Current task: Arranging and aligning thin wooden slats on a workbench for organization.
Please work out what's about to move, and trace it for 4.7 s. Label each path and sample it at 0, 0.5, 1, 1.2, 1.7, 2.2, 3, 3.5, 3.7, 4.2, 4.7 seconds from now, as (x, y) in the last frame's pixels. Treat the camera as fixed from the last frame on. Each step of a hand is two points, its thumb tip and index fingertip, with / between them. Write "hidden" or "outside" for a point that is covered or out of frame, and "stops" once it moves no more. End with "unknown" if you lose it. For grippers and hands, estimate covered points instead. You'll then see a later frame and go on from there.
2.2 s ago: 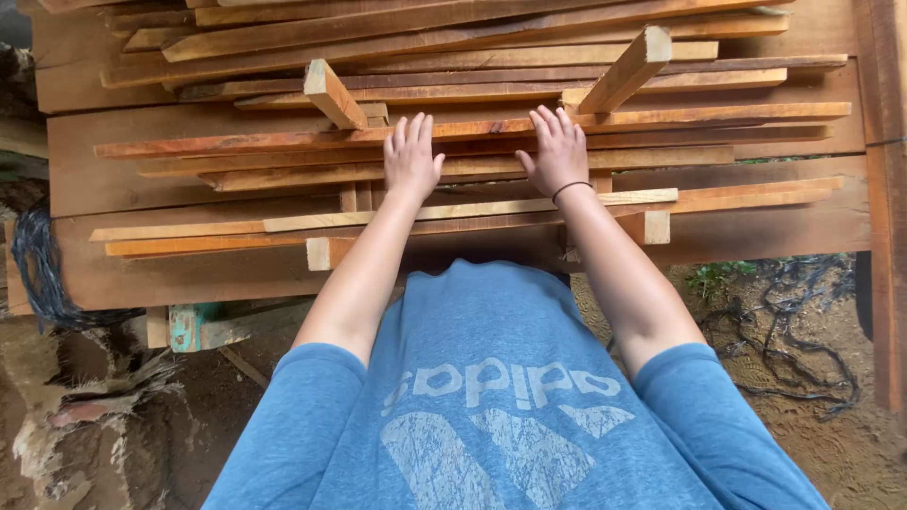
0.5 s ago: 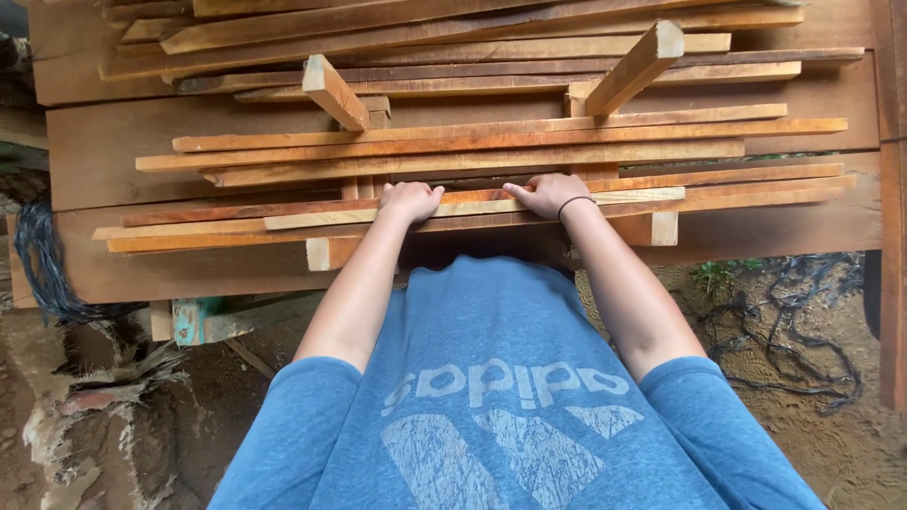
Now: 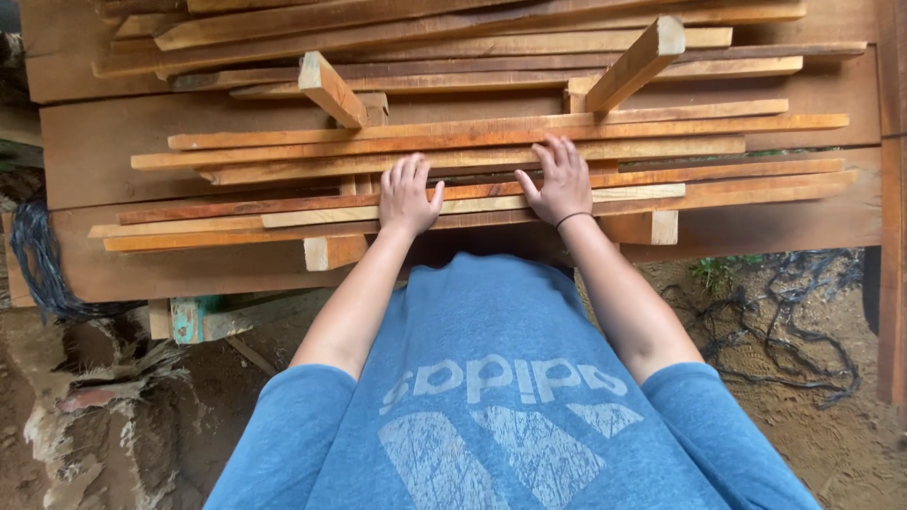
medium orange-tan slat: (479, 126) (479, 126) (479, 126) (485, 133) (495, 145) (480, 182) (484, 194) stops
left hand: (439, 185)/(428, 165) (460, 186)/(433, 146) (452, 153)/(426, 125) (447, 154)/(426, 137) (445, 164)/(431, 145) (455, 188)/(437, 180) (446, 209)/(436, 189) (441, 211)/(439, 193) (447, 222)/(436, 195) (427, 234)/(432, 190) (426, 233)/(432, 193)
right hand: (517, 175)/(534, 149) (509, 180)/(533, 139) (511, 145)/(535, 117) (514, 150)/(537, 126) (521, 166)/(533, 137) (513, 187)/(529, 173) (500, 209)/(512, 183) (498, 214)/(505, 186) (491, 223)/(502, 190) (511, 232)/(511, 183) (509, 235)/(509, 186)

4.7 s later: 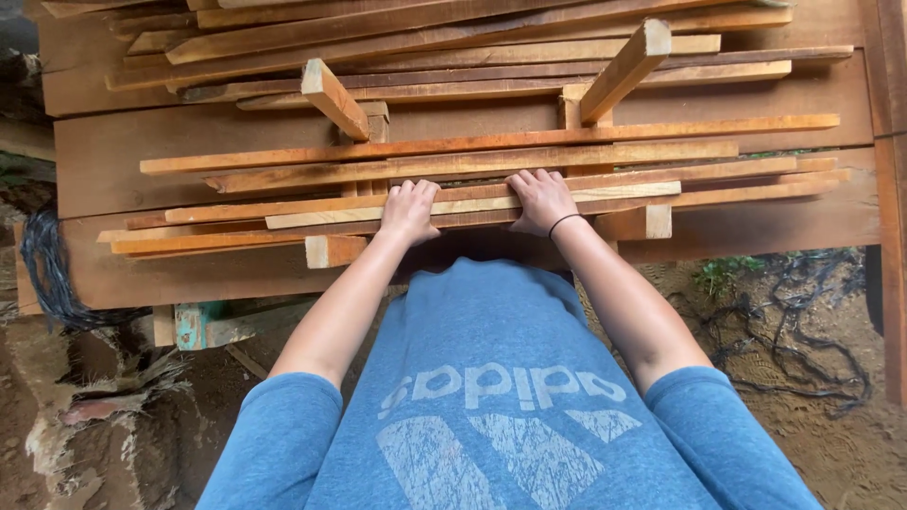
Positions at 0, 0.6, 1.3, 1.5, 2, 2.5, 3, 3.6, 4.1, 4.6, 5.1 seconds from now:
long orange slat: (490, 140) (490, 140) (490, 140) (490, 140) (490, 140) (490, 140) (490, 140) (490, 140) (490, 140) (487, 161) (487, 159)
tan slat with jagged pointed tip: (473, 162) (473, 162) (473, 162) (473, 162) (473, 162) (473, 162) (472, 164) (480, 131) (473, 124) (469, 132) (469, 132)
left hand: (430, 230)/(434, 191) (430, 232)/(435, 189) (426, 234)/(427, 197) (427, 234)/(427, 196) (469, 189)/(446, 195) (453, 177)/(441, 159) (439, 178)/(440, 166) (442, 157)/(438, 136) (447, 169)/(437, 143) (438, 181)/(433, 162) (446, 165)/(440, 158)
right hand: (512, 230)/(511, 182) (515, 233)/(507, 180) (521, 231)/(523, 189) (520, 230)/(521, 187) (515, 192)/(526, 182) (515, 172)/(529, 150) (529, 161)/(529, 154) (529, 147)/(539, 123) (511, 157)/(523, 124) (522, 169)/(522, 153) (497, 166)/(511, 153)

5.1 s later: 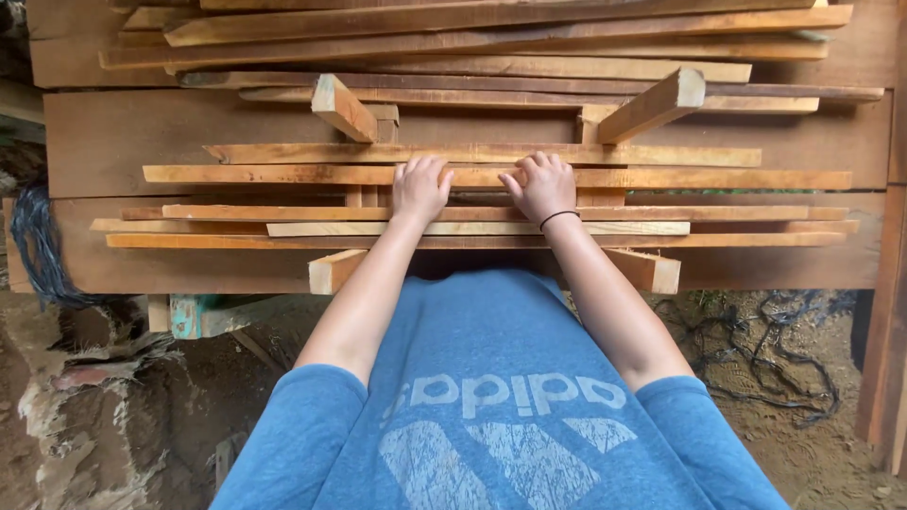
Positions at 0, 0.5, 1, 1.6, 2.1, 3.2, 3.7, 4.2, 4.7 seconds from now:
long orange slat: (496, 177) (495, 193) (491, 203) stops
tan slat with jagged pointed tip: (483, 153) (483, 153) (483, 153) (477, 173) (481, 192) (485, 202) (486, 205) (482, 202) (477, 197)
left hand: (452, 173)/(446, 164) (444, 184)/(434, 189) (440, 181)/(433, 196) (457, 193)/(433, 160) (447, 185)/(429, 196) (431, 196)/(431, 192) (435, 196)/(429, 196) (440, 189)/(426, 196) (441, 180)/(428, 187)
right hand: (505, 179)/(519, 167) (503, 189)/(521, 184) (512, 183)/(523, 199) (510, 183)/(536, 156) (512, 183)/(533, 182) (514, 205)/(528, 187) (509, 206)/(523, 191) (504, 204)/(520, 187) (502, 203)/(519, 181)

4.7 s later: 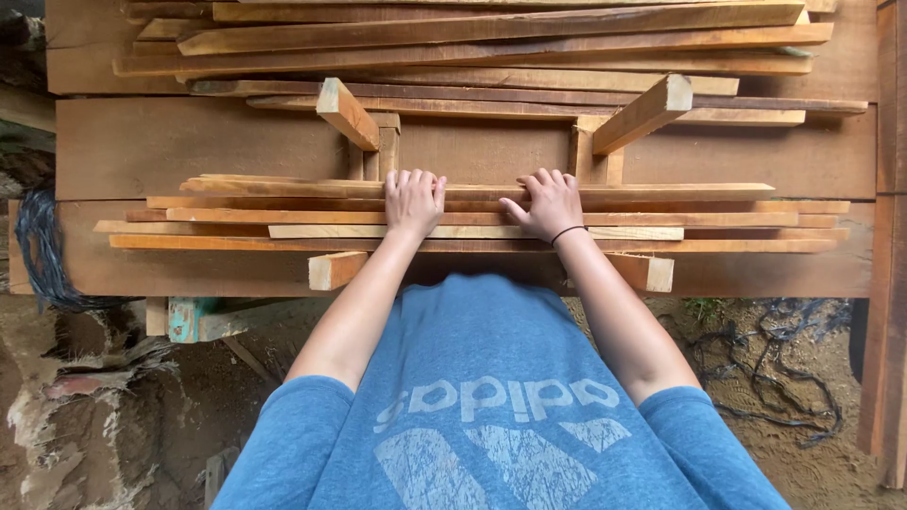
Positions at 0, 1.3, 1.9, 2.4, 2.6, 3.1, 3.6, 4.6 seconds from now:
long reddish-brown slat: (482, 221) (482, 221) (482, 221) (482, 221) (482, 221) (475, 202) (474, 159) (478, 199)
medium orange-tan slat: (482, 218) (482, 218) (482, 218) (482, 218) (482, 218) (473, 198) (478, 154) (477, 162)
long orange slat: (497, 205) (497, 205) (497, 205) (497, 205) (497, 205) (488, 188) (492, 147) (495, 156)
tan slat with jagged pointed tip: (479, 191) (489, 196) (487, 200) (487, 201) (486, 199) (478, 184) (484, 144) (479, 148)
short pale slat: (476, 232) (476, 232) (476, 232) (476, 232) (476, 232) (474, 209) (477, 170) (468, 175)
long brown slat with pale end: (472, 237) (472, 237) (472, 237) (472, 237) (472, 237) (460, 216) (464, 173) (469, 183)
long orange slat with dark middle: (473, 245) (473, 245) (473, 245) (473, 245) (473, 245) (465, 223) (465, 181) (474, 207)
left hand: (443, 180)/(431, 187) (442, 196)/(434, 187) (457, 214)/(446, 196) (453, 239)/(448, 249) (439, 232)/(441, 246) (434, 183)/(447, 197) (444, 126)/(456, 172) (438, 231)/(420, 194)
right hand: (503, 202)/(521, 181) (501, 197)/(513, 182) (492, 224)/(507, 195) (505, 254)/(496, 190) (506, 252)/(499, 188) (508, 240)/(499, 174) (506, 208)/(505, 136) (512, 239)/(527, 200)

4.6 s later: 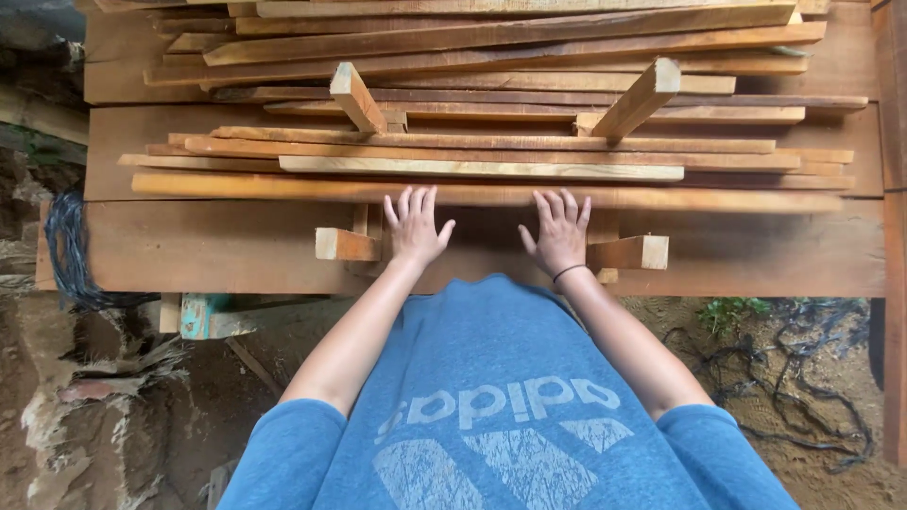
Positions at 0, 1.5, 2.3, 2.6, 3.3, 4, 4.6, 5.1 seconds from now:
long reddish-brown slat: (493, 173) (493, 173) (478, 206) (478, 215) stops
short pale slat: (482, 169) (482, 169) (482, 169) (482, 169) (482, 169) (474, 195) (477, 206) (481, 201)
long orange slat with dark middle: (485, 194) (478, 231) stops
left hand: (450, 225)/(433, 189) (454, 216)/(437, 181) (448, 217)/(437, 201) (454, 232)/(437, 213) (450, 207)/(434, 169) (447, 205)/(429, 185) (446, 204)/(433, 201) (445, 216)/(437, 198)
right hand: (522, 232)/(536, 192) (525, 224)/(551, 188) (532, 220)/(544, 200) (519, 235)/(540, 215) (512, 209)/(537, 169) (517, 211)/(536, 182) (515, 208)/(531, 203) (517, 214)/(527, 197)

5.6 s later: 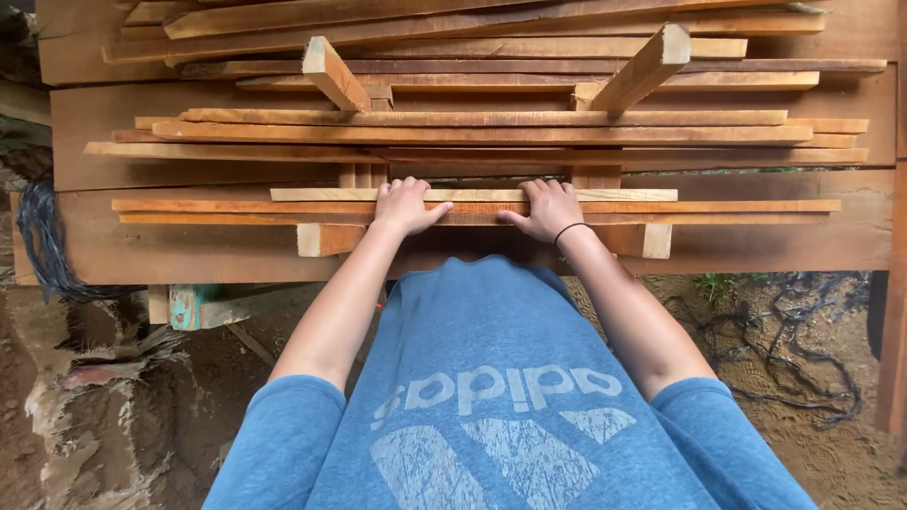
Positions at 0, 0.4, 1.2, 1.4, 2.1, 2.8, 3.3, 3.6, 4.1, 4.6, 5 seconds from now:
medium orange-tan slat: (482, 135) (482, 135) (482, 135) (482, 135) (477, 142) (474, 197) (490, 221) (476, 220) stops
long brown slat with pale end: (475, 156) (474, 165) (470, 184) stops
left hand: (448, 207)/(426, 191) (450, 203)/(426, 166) (441, 195)/(423, 182) (443, 197)/(424, 182) (435, 176)/(428, 139) (418, 215)/(418, 193) (422, 237)/(421, 215) (413, 238)/(415, 216) (421, 238)/(417, 211) (416, 235)/(412, 217) (411, 236)/(417, 216)
right hand: (501, 214)/(522, 188) (501, 201)/(527, 162) (504, 193)/(520, 181) (504, 193)/(520, 181) (516, 170)/(527, 135) (530, 213)/(535, 189) (531, 235)/(533, 212) (534, 236)/(533, 216) (524, 239)/(532, 210) (536, 240)/(535, 205) (528, 237)/(522, 216)

